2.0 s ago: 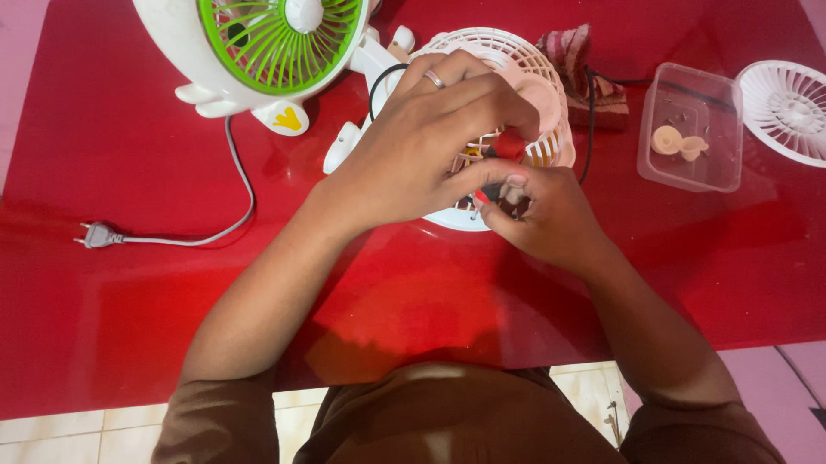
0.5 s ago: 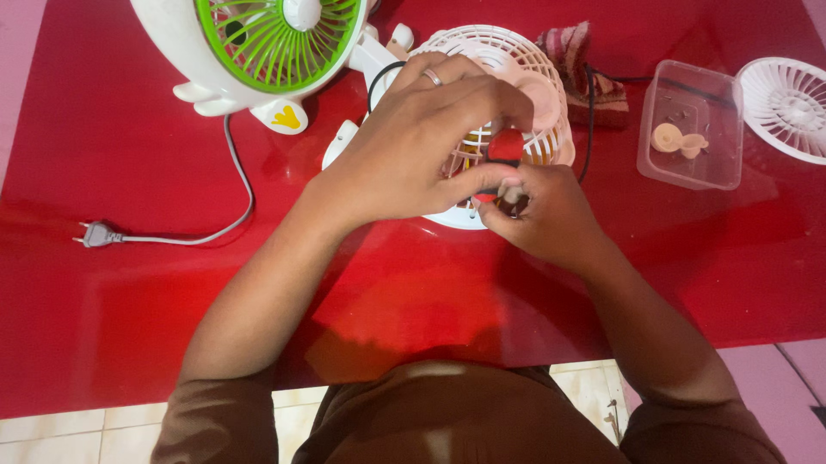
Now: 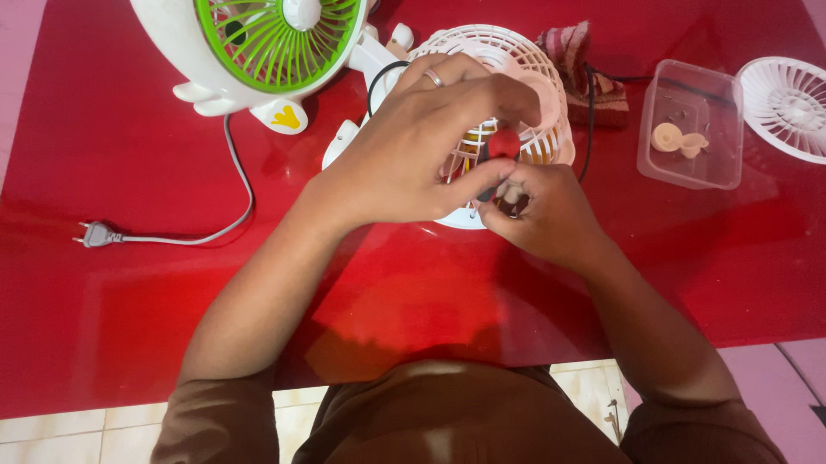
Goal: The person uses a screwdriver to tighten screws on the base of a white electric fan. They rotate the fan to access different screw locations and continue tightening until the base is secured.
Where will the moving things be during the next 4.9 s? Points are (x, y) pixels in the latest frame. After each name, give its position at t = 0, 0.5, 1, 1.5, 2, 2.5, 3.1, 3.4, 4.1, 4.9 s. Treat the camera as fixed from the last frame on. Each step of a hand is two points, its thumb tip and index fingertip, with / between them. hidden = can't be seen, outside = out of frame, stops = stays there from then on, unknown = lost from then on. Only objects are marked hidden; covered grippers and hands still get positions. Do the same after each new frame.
left hand: (509, 174)/(520, 118) (509, 175)/(518, 112) (504, 172)/(516, 112) (507, 170)/(524, 113) (506, 174)/(522, 114) (515, 178)/(522, 113) (521, 192)/(515, 132) (516, 183)/(518, 125) (508, 175)/(516, 122) (508, 177)/(513, 132)

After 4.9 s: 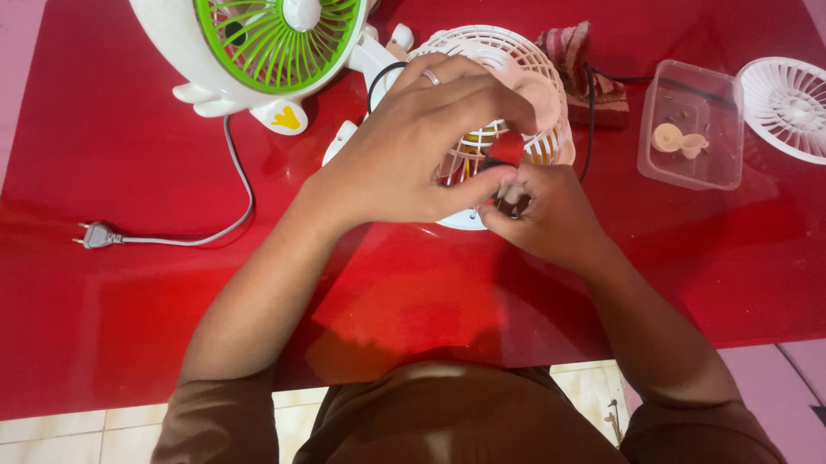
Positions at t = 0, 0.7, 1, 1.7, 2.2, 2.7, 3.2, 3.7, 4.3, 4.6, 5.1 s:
right hand: (483, 209)/(494, 196) (489, 210)/(496, 194) (485, 209)/(498, 196) (485, 209)/(500, 196) (486, 209)/(501, 196) (485, 208)/(500, 197) (484, 209)/(498, 197) (485, 210)/(496, 198) (484, 210)/(509, 206) (483, 210)/(505, 199) (484, 210)/(506, 199)

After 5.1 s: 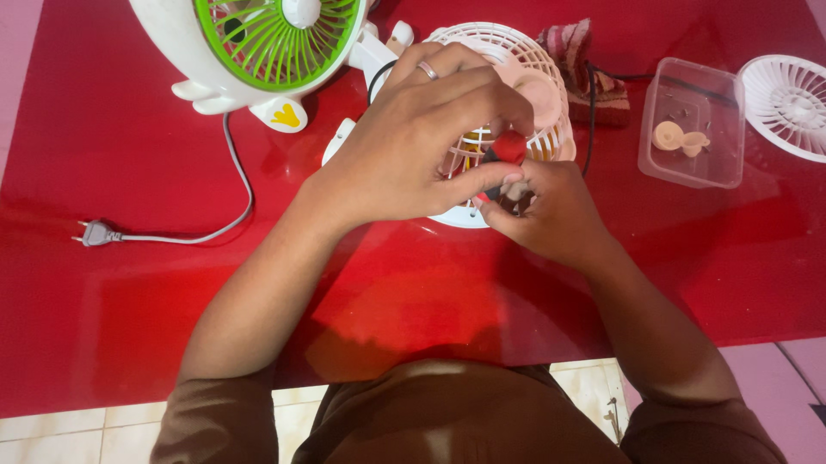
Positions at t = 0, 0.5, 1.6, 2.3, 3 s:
red and black screwdriver: (499, 166) (667, 62) (573, 99) (618, 97) (608, 98)
left hand: (516, 176)/(512, 129) (487, 184)/(508, 83) (460, 206)/(492, 91) (444, 218)/(494, 92) (443, 205)/(509, 96)
right hand: (484, 208)/(505, 196) (637, 103)/(625, 96) (565, 148)/(578, 129) (618, 121)/(628, 129) (578, 117)/(597, 118)

